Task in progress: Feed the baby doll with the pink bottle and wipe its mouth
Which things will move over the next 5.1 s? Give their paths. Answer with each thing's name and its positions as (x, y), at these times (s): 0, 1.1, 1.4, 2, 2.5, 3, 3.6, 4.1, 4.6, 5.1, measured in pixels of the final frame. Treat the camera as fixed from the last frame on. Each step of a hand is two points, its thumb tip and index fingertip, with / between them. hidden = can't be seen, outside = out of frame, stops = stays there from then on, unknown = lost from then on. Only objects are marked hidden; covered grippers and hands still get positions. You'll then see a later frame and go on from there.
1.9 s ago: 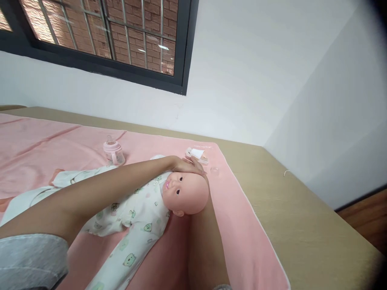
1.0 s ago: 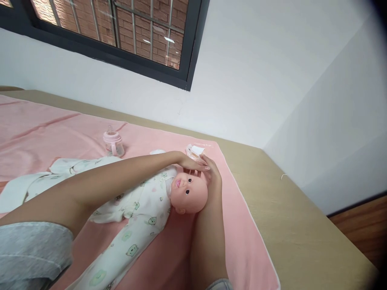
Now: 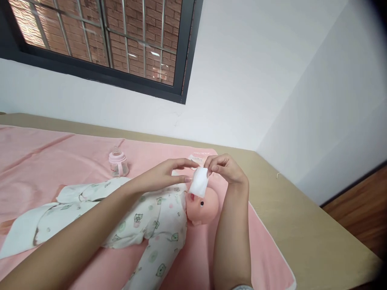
white tissue: (199, 182) (175, 187) (183, 198) (187, 202) (186, 201) (187, 199) (189, 196) (190, 194) (193, 196) (193, 196)
left hand: (193, 179)/(200, 167) (172, 183)/(168, 183) (186, 195)/(186, 194) (187, 199)/(189, 205) (185, 194)/(184, 202) (185, 191)/(189, 196) (186, 188)/(190, 194) (181, 186)/(192, 191) (182, 190)/(196, 195) (182, 190)/(196, 195)
right hand: (211, 168)/(208, 175) (202, 160)/(196, 160) (211, 164)/(206, 163) (203, 169)/(202, 168) (204, 169)/(202, 169) (204, 170)/(202, 169) (203, 170)/(203, 169) (203, 170)/(202, 169) (206, 167)/(203, 167) (206, 166)/(203, 166)

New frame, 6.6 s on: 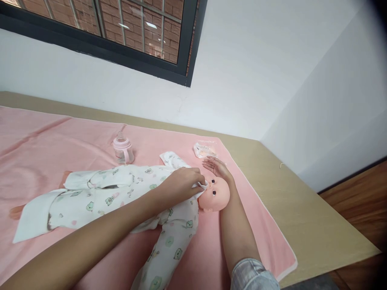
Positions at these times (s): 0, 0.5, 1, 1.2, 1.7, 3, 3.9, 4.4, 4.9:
white tissue: (201, 188) (199, 188) (199, 185) (198, 185) (198, 180) (203, 181) (179, 150) (178, 157) (206, 154)
left hand: (200, 187)/(203, 189) (197, 184)/(202, 186) (196, 181)/(202, 183) (196, 180)/(202, 182) (193, 178)/(201, 181) (193, 180)/(207, 185) (178, 152)/(185, 156) (172, 157)/(181, 161) (149, 135)/(155, 128)

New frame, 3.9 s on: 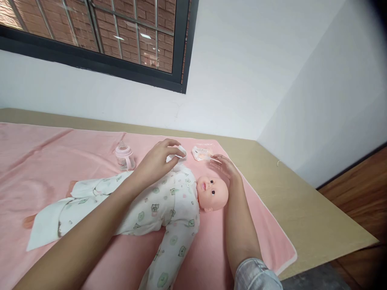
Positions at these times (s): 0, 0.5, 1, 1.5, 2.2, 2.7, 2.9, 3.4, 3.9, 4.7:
white tissue: (178, 154) (177, 161) (204, 156) (206, 144) (204, 153) stops
pink baby bottle: (125, 157) (125, 157) (125, 157) (125, 157) (125, 157) (123, 157) (126, 157) (126, 157) (151, 143) (185, 156)
clear bottle cap: hidden hidden (219, 167) (219, 167) (219, 167) (220, 165) (221, 165) (221, 165) (224, 153) (194, 146)
left hand: (177, 157)/(184, 159) (172, 161)/(180, 165) (150, 142)/(154, 135) (112, 132)/(119, 129) (117, 146)/(114, 138) (117, 162)/(124, 146) (121, 163)/(125, 152) (123, 160)/(125, 150) (152, 147)/(145, 128) (184, 166)/(183, 137)
right hand: (217, 157)/(216, 156) (188, 172)/(178, 174) (212, 154)/(204, 152) (209, 148)/(208, 142) (220, 153)/(218, 149) (219, 167)/(224, 161) (219, 167)/(226, 161) (218, 168)/(226, 161) (219, 152)/(226, 149) (184, 160)/(194, 135)

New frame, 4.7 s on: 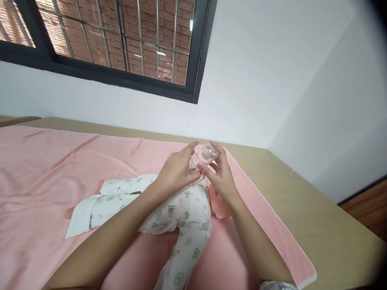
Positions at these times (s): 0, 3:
pink baby bottle: (197, 162) (240, 169)
clear bottle cap: (210, 152) (245, 161)
right hand: (201, 165)/(210, 142) (256, 172)/(260, 172)

